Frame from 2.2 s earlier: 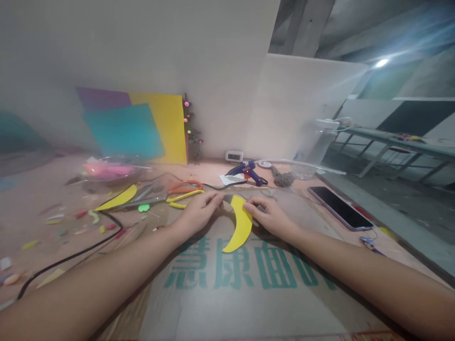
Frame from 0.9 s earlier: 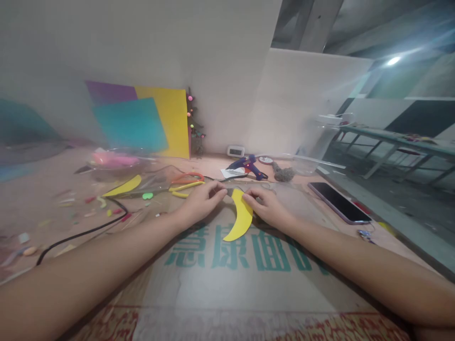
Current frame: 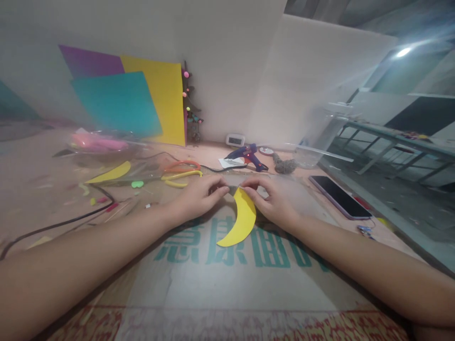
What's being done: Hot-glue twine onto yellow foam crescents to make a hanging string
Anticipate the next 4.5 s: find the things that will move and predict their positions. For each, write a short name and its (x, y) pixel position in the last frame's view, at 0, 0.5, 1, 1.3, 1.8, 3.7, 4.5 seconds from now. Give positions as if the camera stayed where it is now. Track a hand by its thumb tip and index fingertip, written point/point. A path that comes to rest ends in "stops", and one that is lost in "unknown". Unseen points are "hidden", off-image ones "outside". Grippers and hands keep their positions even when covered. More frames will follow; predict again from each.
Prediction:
yellow foam crescent: (245, 217) (244, 221) (243, 220) (243, 220) (242, 223) (240, 185) (240, 185)
right hand: (246, 188)/(242, 189) (243, 190)/(240, 192) (245, 189)/(246, 189) (245, 191)/(240, 194) (242, 193)/(238, 195) (256, 188)/(252, 193) (256, 191)/(257, 195)

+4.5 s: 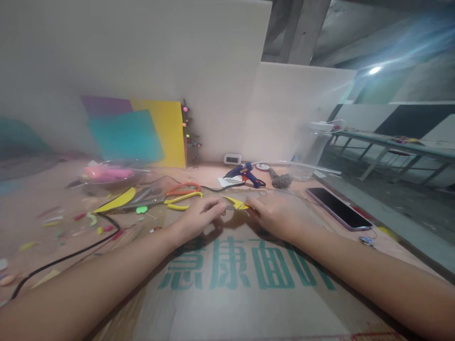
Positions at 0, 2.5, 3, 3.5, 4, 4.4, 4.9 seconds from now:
yellow foam crescent: (238, 204) (241, 194) (242, 195) (241, 195) (237, 191) stops
blue hot glue gun: (243, 170) (243, 170) (246, 166) (273, 159) (262, 209) stops
left hand: (225, 206)/(221, 217) (223, 201)/(220, 209) (223, 201)/(220, 210) (223, 200)/(219, 208) (220, 198)/(215, 206) stops
right hand: (254, 208)/(255, 212) (256, 183)/(255, 171) (244, 175)/(248, 177) (263, 169)/(262, 177) (256, 217)/(258, 216) (253, 218)/(257, 217) (252, 219)/(257, 217)

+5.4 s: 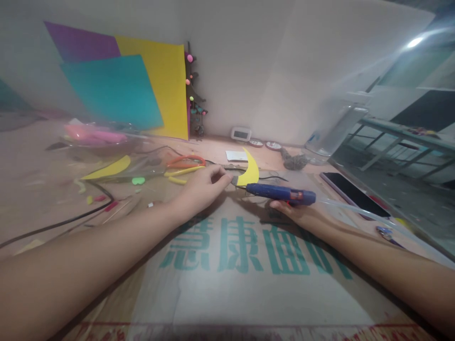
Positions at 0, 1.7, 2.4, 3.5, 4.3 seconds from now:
blue hot glue gun: (282, 193) (283, 192) (283, 191) hidden (304, 172)
right hand: (266, 202)/(272, 202) (266, 199)/(273, 200) (266, 197)/(267, 194) unknown

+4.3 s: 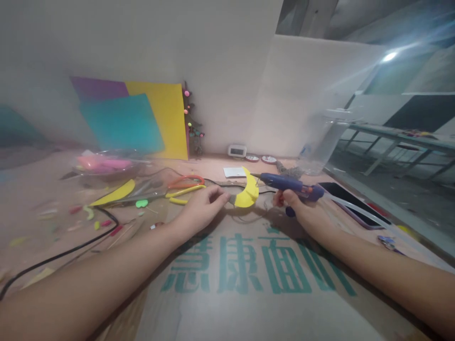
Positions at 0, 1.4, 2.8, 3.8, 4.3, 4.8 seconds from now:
yellow foam crescent: (250, 190) (257, 198) (242, 177) (247, 180) (237, 192) (241, 188)
blue hot glue gun: (293, 187) (246, 160) stops
piece of twine: (249, 219) (249, 219) hidden (237, 202) (232, 200) (236, 195)
left hand: (230, 195)/(224, 204) (235, 201)/(228, 210) (224, 185)/(218, 196) (229, 191)/(222, 201) (228, 186)/(221, 201) (230, 191)/(230, 194)
right hand: (284, 190)/(279, 205) (244, 167)/(249, 169) (239, 202)/(239, 210) (245, 195)/(244, 189) unknown

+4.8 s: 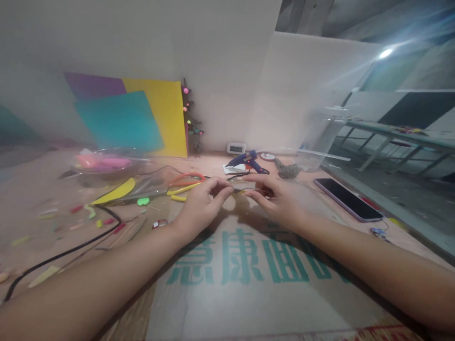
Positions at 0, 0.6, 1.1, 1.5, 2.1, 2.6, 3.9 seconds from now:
yellow foam crescent: (242, 184) (246, 179) (252, 165) (258, 169) (261, 170) (267, 204) (247, 169)
piece of twine: (238, 191) (241, 196) (240, 194) (241, 194) (244, 194) (250, 198) (233, 197)
left hand: (231, 188)/(231, 191) (236, 197)/(238, 196) (238, 195)/(239, 189) (238, 199)/(242, 195) (238, 199)/(243, 197) (237, 203)/(244, 206) (230, 190)/(230, 189)
right hand: (247, 190)/(243, 180) (249, 191)/(246, 195) (245, 194)/(245, 195) (248, 190)/(244, 193) (248, 187)/(246, 191) (251, 187)/(257, 187) (249, 184)/(249, 192)

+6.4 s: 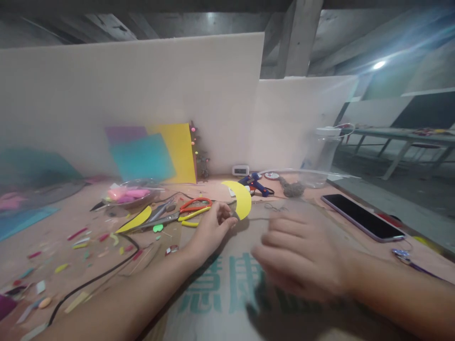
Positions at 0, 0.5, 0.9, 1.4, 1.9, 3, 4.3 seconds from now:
yellow foam crescent: (242, 198) (243, 191) (247, 193) (249, 191) (244, 197) (245, 198) (245, 193)
piece of twine: (257, 218) (239, 215) (240, 217) (239, 218) (240, 224) (238, 225) (244, 221)
left hand: (235, 218)/(230, 215) (232, 215)/(230, 211) (235, 218)/(233, 213) (235, 218)/(233, 208) (235, 217)/(233, 212) (236, 216)/(234, 224) (239, 219)/(238, 220)
right hand: (262, 260)/(260, 268) (247, 213)/(247, 216) (248, 214)/(245, 215) (246, 217)/(243, 215) (244, 221)/(240, 218) (244, 223)/(240, 220) (247, 216)/(247, 220)

